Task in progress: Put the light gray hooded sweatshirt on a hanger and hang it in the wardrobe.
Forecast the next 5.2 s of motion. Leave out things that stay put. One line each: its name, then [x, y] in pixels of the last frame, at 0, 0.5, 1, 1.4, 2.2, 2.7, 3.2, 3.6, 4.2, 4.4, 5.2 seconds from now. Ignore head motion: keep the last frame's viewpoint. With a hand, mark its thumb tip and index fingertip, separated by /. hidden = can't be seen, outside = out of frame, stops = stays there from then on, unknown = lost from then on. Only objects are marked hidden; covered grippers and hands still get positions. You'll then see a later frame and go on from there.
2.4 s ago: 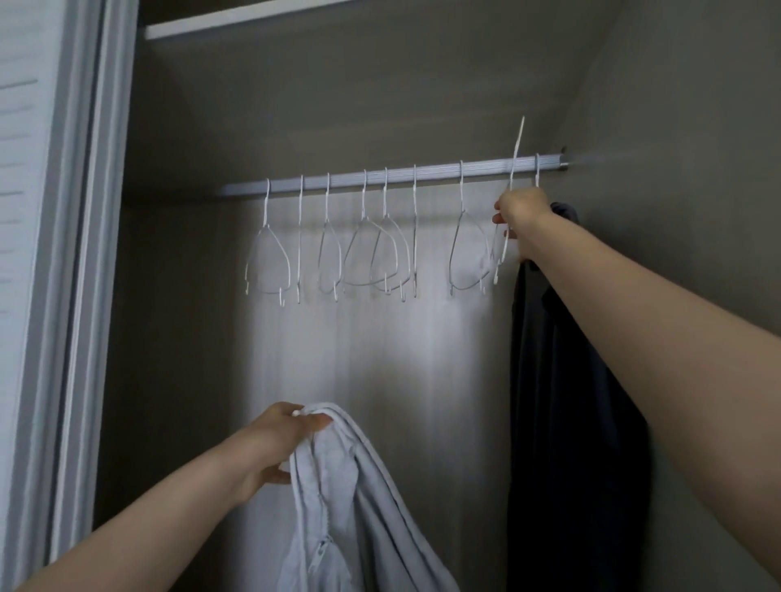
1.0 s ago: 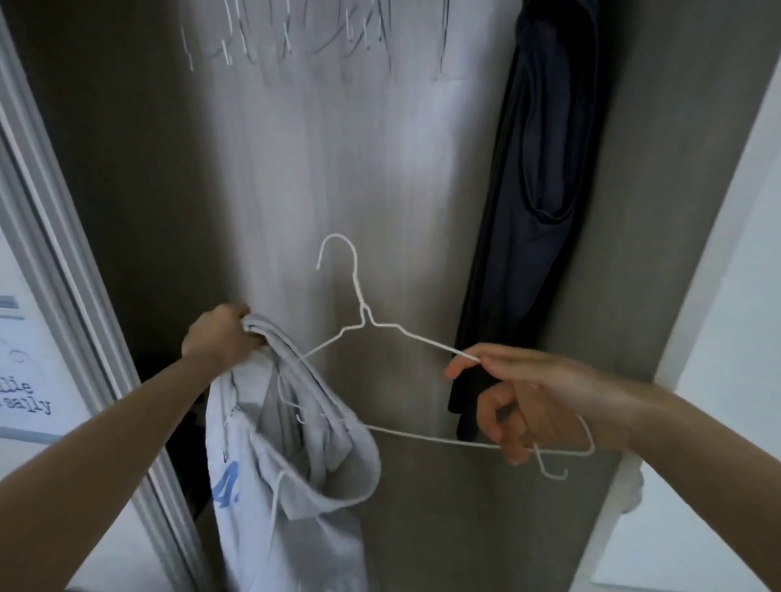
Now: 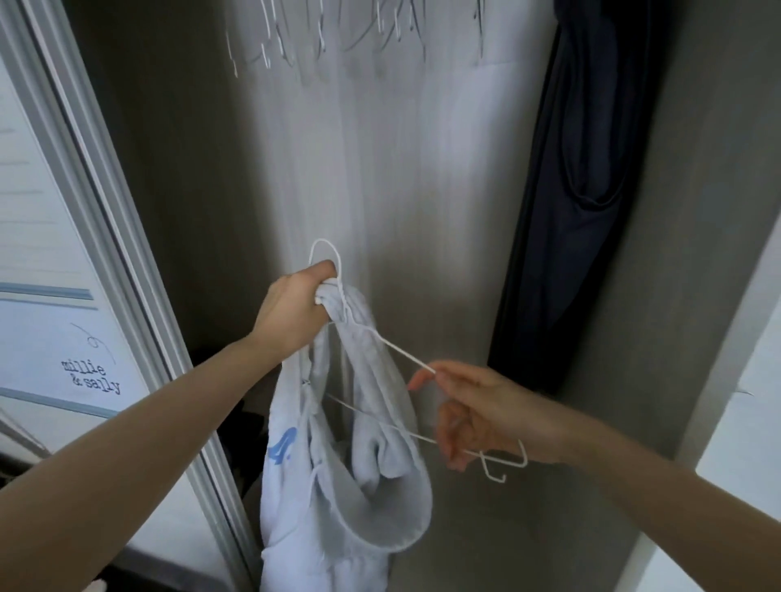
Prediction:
light gray hoodie with blue letters: [339, 458] [369, 484] [348, 453] [338, 469] [286, 468] [281, 482] [322, 477] [340, 448] [325, 432] [329, 440] [351, 417]
white wire hanger: [384, 378] [405, 420] [433, 363] [388, 357] [293, 301] [252, 347] [318, 334] [293, 297] [252, 271] [291, 279] [330, 237]
left hand: [322, 302]/[322, 302] [343, 308]/[352, 306] [366, 285]/[340, 295] [394, 315]/[370, 316] [261, 276]/[250, 290] [242, 325]/[201, 332] [323, 331]/[294, 329] [287, 281]/[262, 289] [247, 265]/[228, 283] [286, 270]/[266, 282] [272, 258]/[263, 283]
right hand: [433, 376]/[415, 396] [384, 333]/[405, 371] [447, 314]/[461, 367] [395, 310]/[415, 349] [308, 553]/[292, 489] [413, 457]/[406, 416] [343, 322]/[335, 283] [419, 288]/[421, 310] [417, 290]/[379, 246] [375, 299]/[363, 275] [421, 253]/[425, 258]

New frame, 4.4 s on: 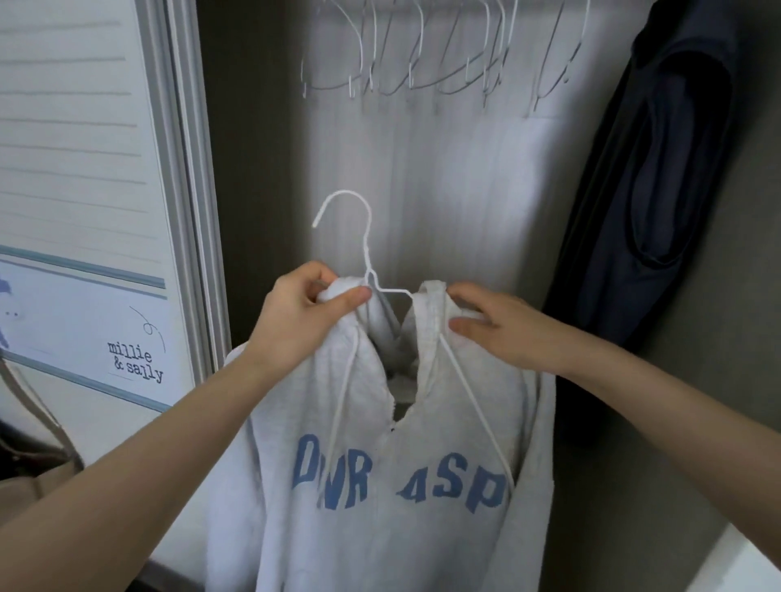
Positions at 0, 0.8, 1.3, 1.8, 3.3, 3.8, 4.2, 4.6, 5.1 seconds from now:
light gray hoodie with blue letters: [388, 458] [413, 436] [415, 411] [484, 359] [586, 194] [587, 162] [574, 188] [561, 223] [536, 248]
white wire hanger: [378, 297] [423, 262] [438, 246] [498, 194] outside outside outside outside outside
left hand: [368, 287]/[342, 295] [354, 274]/[336, 296] [366, 248]/[357, 268] [444, 211]/[432, 182] [568, 149]/[609, 52] [553, 154]/[570, 82] [547, 182]/[558, 125] [525, 231]/[529, 182] [471, 324]/[472, 292]
right hand: [443, 325]/[430, 300] [495, 287]/[498, 292] [519, 328]/[497, 268] [556, 225]/[555, 248] outside outside outside [602, 93]/[595, 42] [511, 228]/[527, 171]

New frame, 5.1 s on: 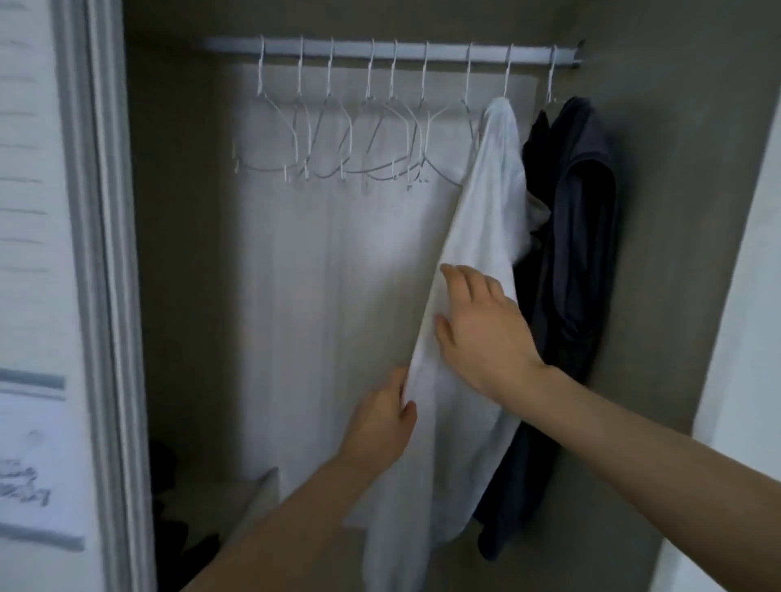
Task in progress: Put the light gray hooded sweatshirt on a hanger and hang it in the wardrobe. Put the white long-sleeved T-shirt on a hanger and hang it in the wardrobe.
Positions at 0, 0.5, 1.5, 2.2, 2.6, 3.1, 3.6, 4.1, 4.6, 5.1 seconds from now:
light gray hoodie with blue letters: [464, 330] [510, 436] stops
left hand: [411, 400]/[409, 367] outside unknown
right hand: [441, 312]/[450, 262] outside unknown

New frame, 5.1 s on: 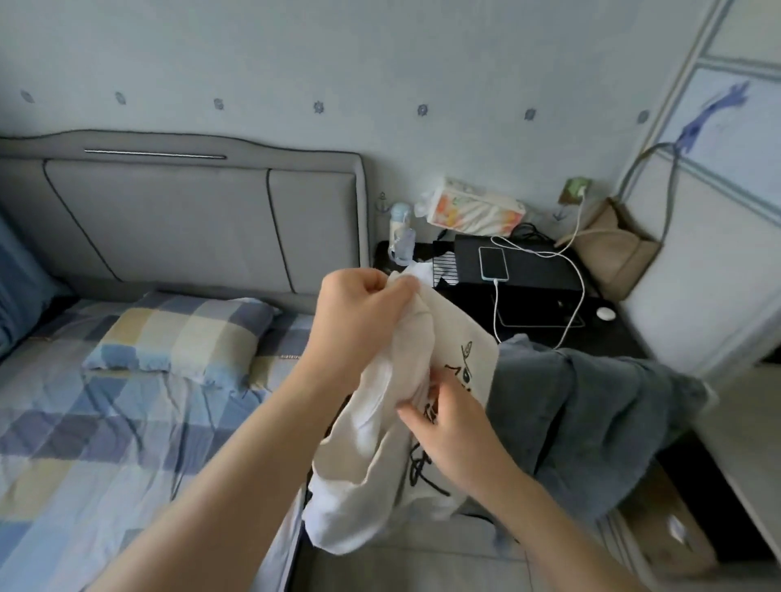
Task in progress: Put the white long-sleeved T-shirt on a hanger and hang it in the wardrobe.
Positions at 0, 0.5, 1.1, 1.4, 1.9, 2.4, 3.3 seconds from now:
white long-sleeved shirt with black script: [397, 415] [583, 558] [657, 566] [685, 585] outside outside outside
left hand: [408, 279]/[380, 309] [561, 303]/[523, 345] [591, 418]/[564, 364] [607, 393]/[593, 402] outside outside outside
right hand: [398, 398]/[412, 386] [628, 460]/[623, 461] outside outside outside outside outside

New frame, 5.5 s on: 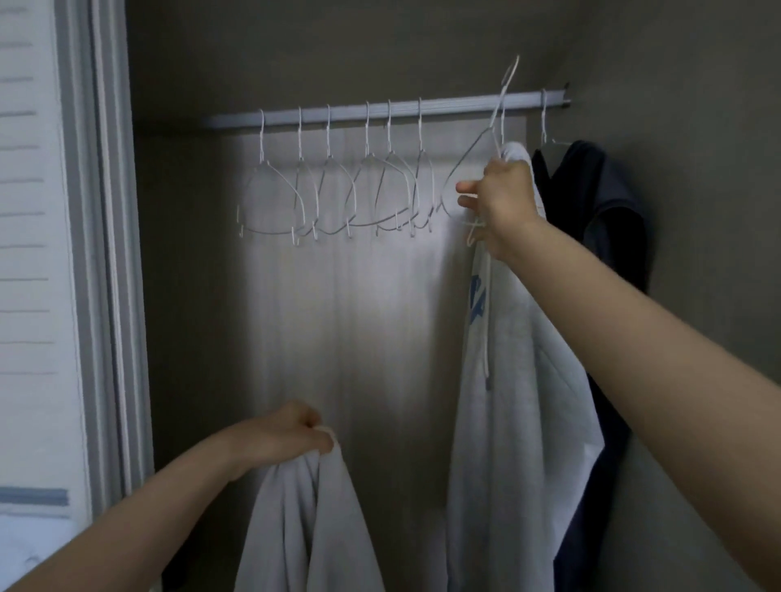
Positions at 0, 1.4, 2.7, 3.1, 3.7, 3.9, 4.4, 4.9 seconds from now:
white long-sleeved shirt with black script: [307, 519] outside outside outside outside outside outside outside
white wire hanger: [478, 177] outside [427, 495] [391, 521] [413, 452] [414, 464] [380, 437] [340, 352]
left hand: [335, 442]/[327, 436] [405, 442]/[391, 462] [369, 402]/[353, 444] [358, 467]/[363, 489] [272, 461]/[246, 491] [282, 472]/[243, 489] [230, 445]/[222, 466] [254, 369]/[262, 380]
right hand: [498, 162]/[485, 172] outside outside [537, 589]/outside [578, 514]/[581, 531] [587, 482]/[558, 470] [531, 480]/[555, 535] [468, 374]/[439, 404]

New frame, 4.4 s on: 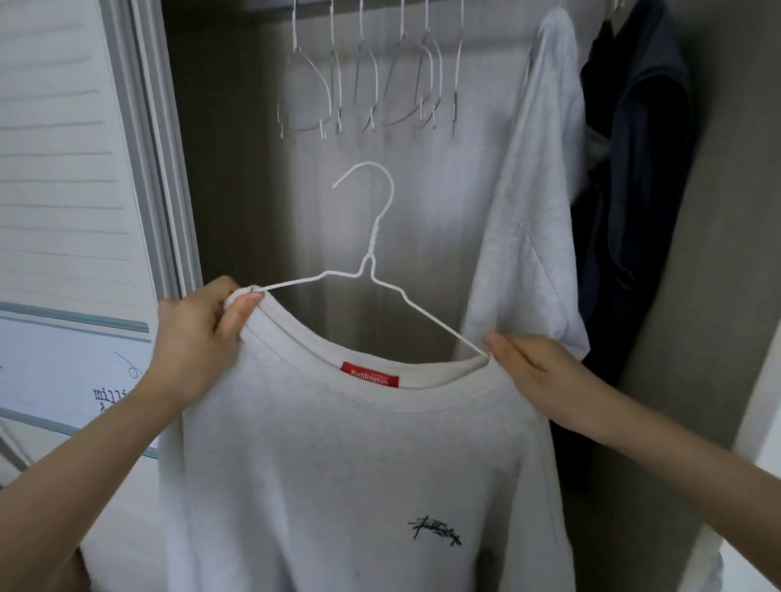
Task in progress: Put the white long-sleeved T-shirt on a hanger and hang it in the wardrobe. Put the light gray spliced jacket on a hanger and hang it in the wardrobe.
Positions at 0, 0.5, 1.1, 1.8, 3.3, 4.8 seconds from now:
white long-sleeved shirt with black script: [366, 470] [360, 403] [447, 335] [434, 254] [442, 283] hidden
white wire hanger: [366, 293] [344, 227] [498, 81] outside hidden hidden
left hand: [251, 291]/[248, 310] [277, 243]/[286, 256] [504, 252]/[476, 165] [454, 190]/[440, 163] [391, 393]/[394, 382] unknown
right hand: [490, 338]/[506, 385] [445, 242]/[417, 268] [482, 101]/[476, 114] [494, 7]/[495, 8] [409, 348]/[430, 295] unknown

